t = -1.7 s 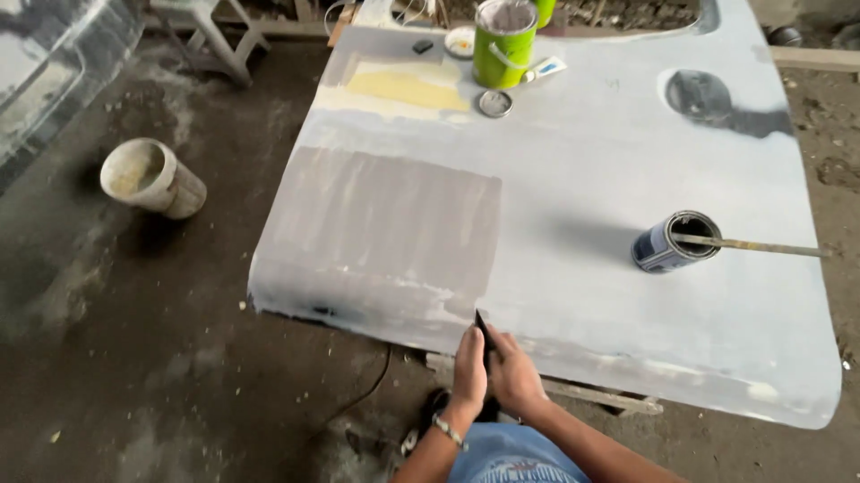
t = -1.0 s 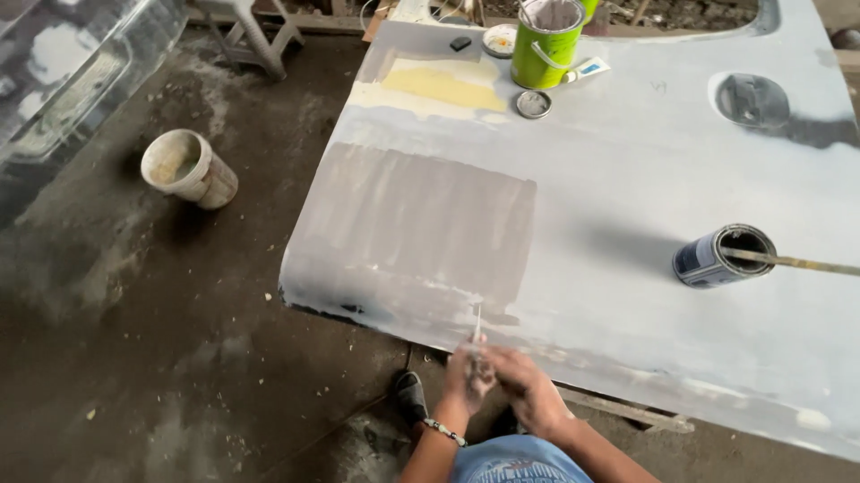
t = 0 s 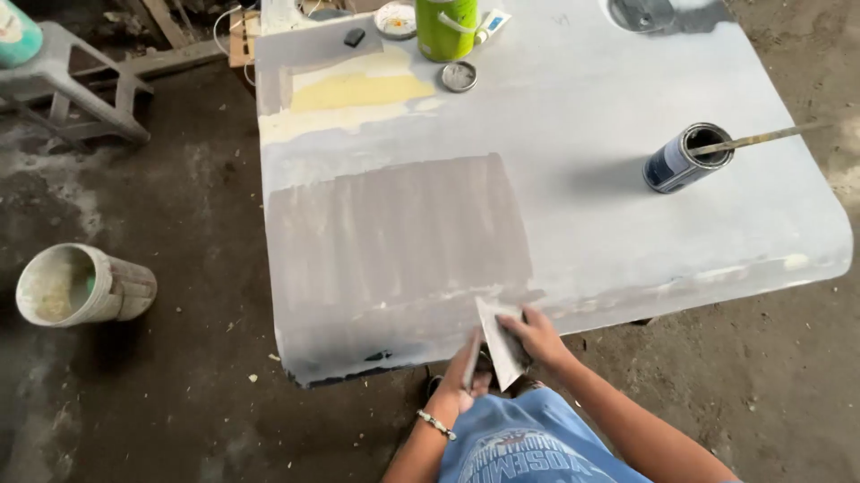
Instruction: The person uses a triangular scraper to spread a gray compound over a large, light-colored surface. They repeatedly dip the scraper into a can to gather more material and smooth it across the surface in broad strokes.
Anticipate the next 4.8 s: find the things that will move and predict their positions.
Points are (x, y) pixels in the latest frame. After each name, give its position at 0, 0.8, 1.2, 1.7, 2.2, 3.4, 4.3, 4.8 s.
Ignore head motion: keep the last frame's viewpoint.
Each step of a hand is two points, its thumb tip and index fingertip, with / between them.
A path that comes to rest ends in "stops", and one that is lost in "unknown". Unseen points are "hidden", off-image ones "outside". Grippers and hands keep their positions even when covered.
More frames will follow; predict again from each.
light gray metal scraper: (472, 360) (464, 346) (461, 352) (458, 358) (472, 358) (462, 357) (457, 341) (460, 354)
dark metal scraper: (501, 345) (532, 299) (529, 303) (532, 303) (513, 333) (467, 333) (461, 318) (469, 330)
left hand: (473, 327)/(483, 350) (443, 322)/(450, 338) (441, 329)/(448, 344) (437, 336)/(445, 350) (452, 336)/(455, 346) (434, 339)/(438, 348) (426, 321)/(433, 328) (436, 332)/(441, 342)
right hand: (511, 310)/(513, 306) (527, 318)/(510, 300) (531, 323)/(512, 304) (533, 314)/(515, 298) (523, 341)/(520, 325) (484, 301)/(494, 275) (467, 291)/(465, 257) (527, 296)/(553, 266)

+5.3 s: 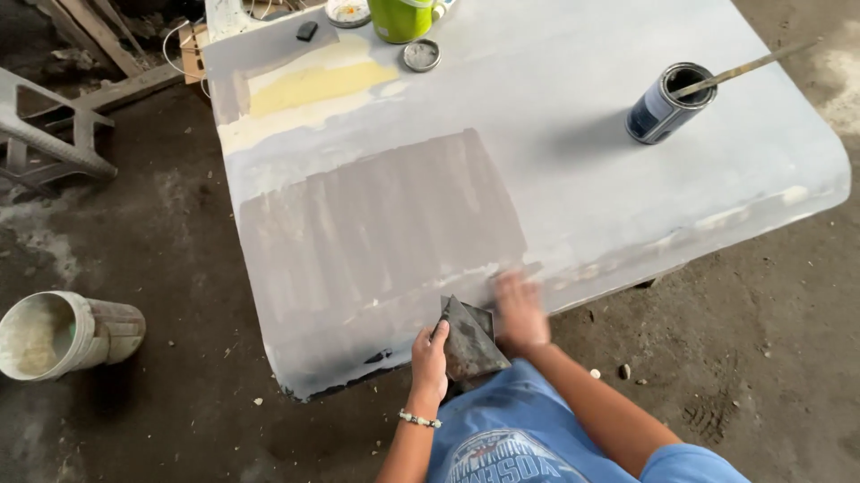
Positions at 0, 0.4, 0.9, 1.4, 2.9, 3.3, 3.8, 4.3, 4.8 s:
light gray metal scraper: (470, 345) (486, 345) (481, 321) (483, 319) (438, 363) (446, 358) (478, 326) (516, 350) (523, 308)
dark metal scraper: (480, 321) (498, 319) (560, 285) (551, 293) (535, 294) (490, 335) (554, 347) (547, 327) (564, 343)
left hand: (443, 322)/(447, 333) (460, 323)/(464, 333) (459, 304)/(460, 316) (459, 299)/(460, 314) (413, 346)/(419, 352) (422, 347)/(425, 351) (454, 324)/(454, 332) (504, 354)/(495, 355) (531, 318)/(527, 309)
right hand: (518, 318)/(498, 276) (501, 315)/(486, 312) (566, 274)/(573, 273) (558, 281)/(564, 282) (541, 281)/(553, 282) (491, 318)/(501, 308) (557, 340)/(553, 336) (557, 331)/(549, 319) (569, 353)/(548, 330)

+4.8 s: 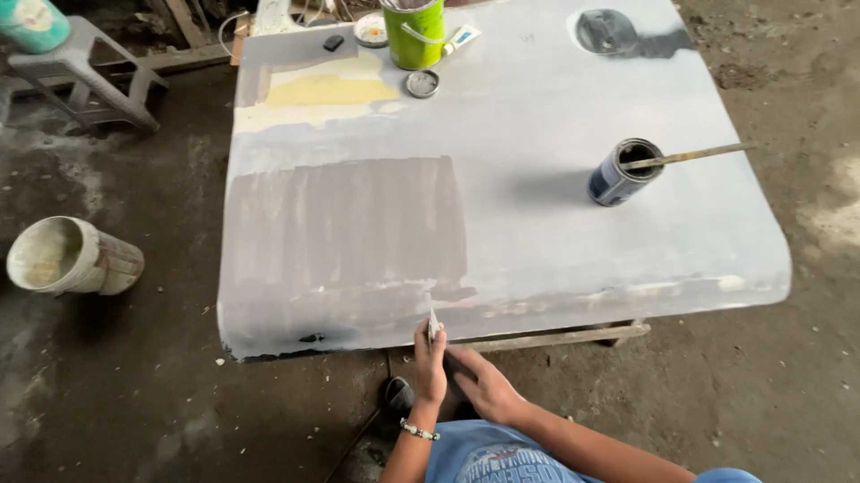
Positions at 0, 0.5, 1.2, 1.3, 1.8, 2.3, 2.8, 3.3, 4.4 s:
light gray metal scraper: (433, 326) (432, 304) (432, 271) (426, 269) (399, 261) (390, 235) (401, 223) (380, 205) (300, 222)
dark metal scraper: (456, 364) (477, 324) (434, 325) (451, 293) (409, 304) (441, 224) (458, 171) (421, 167) (345, 175)
left hand: (435, 336)/(438, 328) (473, 315)/(475, 312) (436, 277)/(448, 281) (437, 284)/(449, 286) (397, 267)/(411, 271) (379, 210)/(394, 214) (393, 201)/(409, 208) (371, 184)/(386, 189) (282, 206)/(304, 204)
right hand: (456, 374)/(445, 349) (473, 349)/(472, 316) (436, 331)/(434, 297) (436, 311)/(438, 283) (406, 307)/(405, 280) (446, 216)/(455, 214) (455, 160)/(470, 156) (420, 157)/(435, 152) (338, 165)/(356, 160)

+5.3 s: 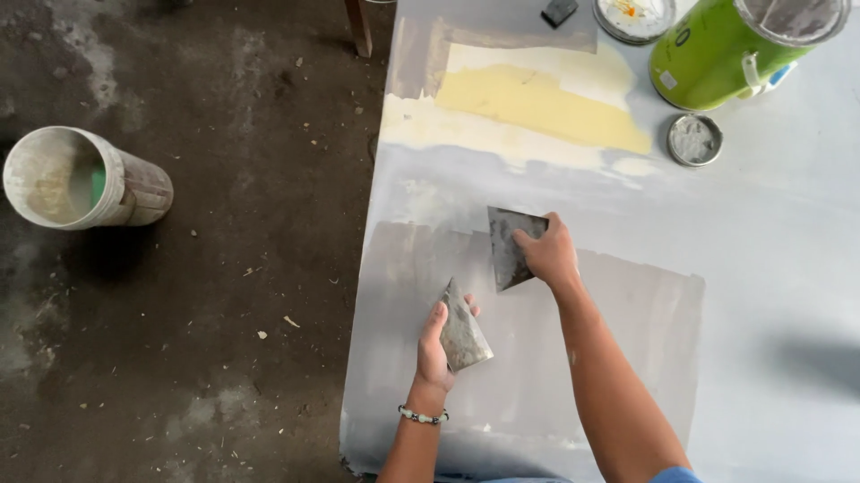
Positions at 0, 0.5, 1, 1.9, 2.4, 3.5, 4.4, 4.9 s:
light gray metal scraper: (462, 331) (436, 355) (411, 374) outside hidden hidden outside outside
dark metal scraper: (512, 246) (370, 248) (462, 432) outside outside outside (598, 459) outside
left hand: (439, 304)/(460, 289) (407, 333)/(427, 312) (412, 390)/(409, 360) outside outside/(566, 476) outside outside/(604, 463) outside/(560, 469)
right hand: (512, 231)/(534, 225) (374, 233)/(387, 214) (476, 438)/(458, 418) outside outside outside (627, 440)/(611, 440) outside/(558, 438)

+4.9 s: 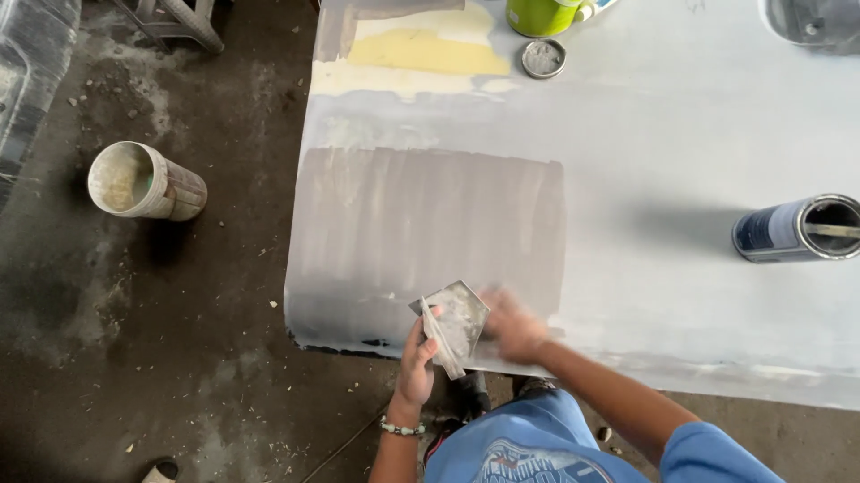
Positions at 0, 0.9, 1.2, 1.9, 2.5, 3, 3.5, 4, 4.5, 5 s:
light gray metal scraper: (441, 339) (455, 392) (447, 402) (468, 425) (463, 402) (454, 374) (451, 374) (495, 381) (537, 389) (576, 395)
dark metal scraper: (458, 315) (482, 375) (474, 390) (555, 345) (543, 350) (473, 400) (463, 405) (516, 407) (548, 429) outside
left hand: (432, 340)/(440, 309) (432, 385)/(459, 361) (424, 394)/(453, 369) (458, 423)/(477, 393) (455, 394)/(473, 375) (464, 395)/(453, 354) (478, 390)/(446, 353) (524, 426)/(505, 369) (543, 418)/(543, 381) (574, 399)/(575, 390)
right hand: (475, 355)/(468, 313) (504, 366)/(489, 325) (522, 345)/(497, 343) (571, 348)/(579, 342) (561, 348)/(570, 344) (479, 417)/(479, 391) (471, 448)/(467, 403) (509, 428)/(507, 386) (544, 440)/(550, 405) outside/(612, 477)

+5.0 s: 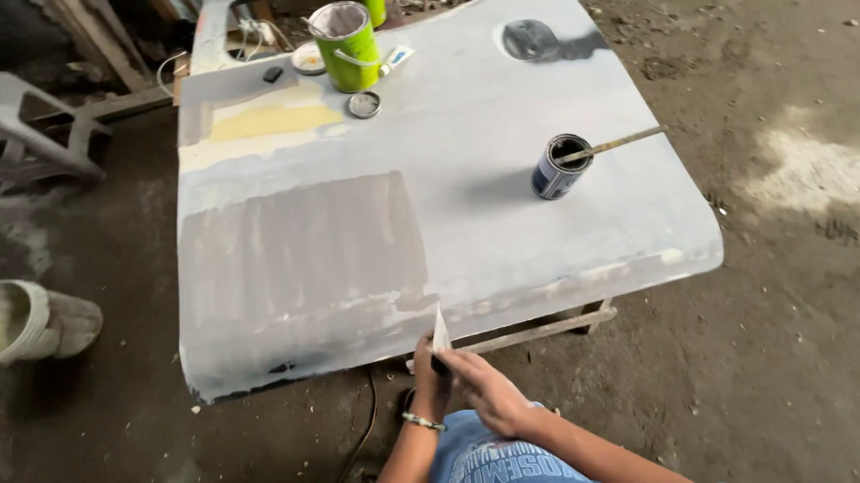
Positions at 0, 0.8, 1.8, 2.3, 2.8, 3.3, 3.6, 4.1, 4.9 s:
light gray metal scraper: (441, 333) (441, 338) (390, 328) (379, 333) (377, 369) (365, 334) (373, 342) (385, 355) (378, 322)
dark metal scraper: (441, 364) (451, 372) (387, 358) (376, 366) (412, 357) (378, 370) (374, 359) (419, 342) (392, 298)
left hand: (438, 334)/(441, 331) (403, 332)/(447, 304) (379, 343)/(395, 319) (371, 355)/(385, 326) (364, 374)/(365, 350) (362, 342)/(378, 340) (357, 338)/(376, 332) (371, 350)/(387, 345) (357, 318)/(366, 318)
right hand: (465, 390)/(441, 350) (483, 393)/(446, 361) (401, 357)/(388, 330) (387, 366)/(379, 339) (409, 339)/(403, 348) (379, 377)/(373, 352) (383, 360)/(380, 337) (421, 331)/(440, 316) (414, 273)/(425, 240)

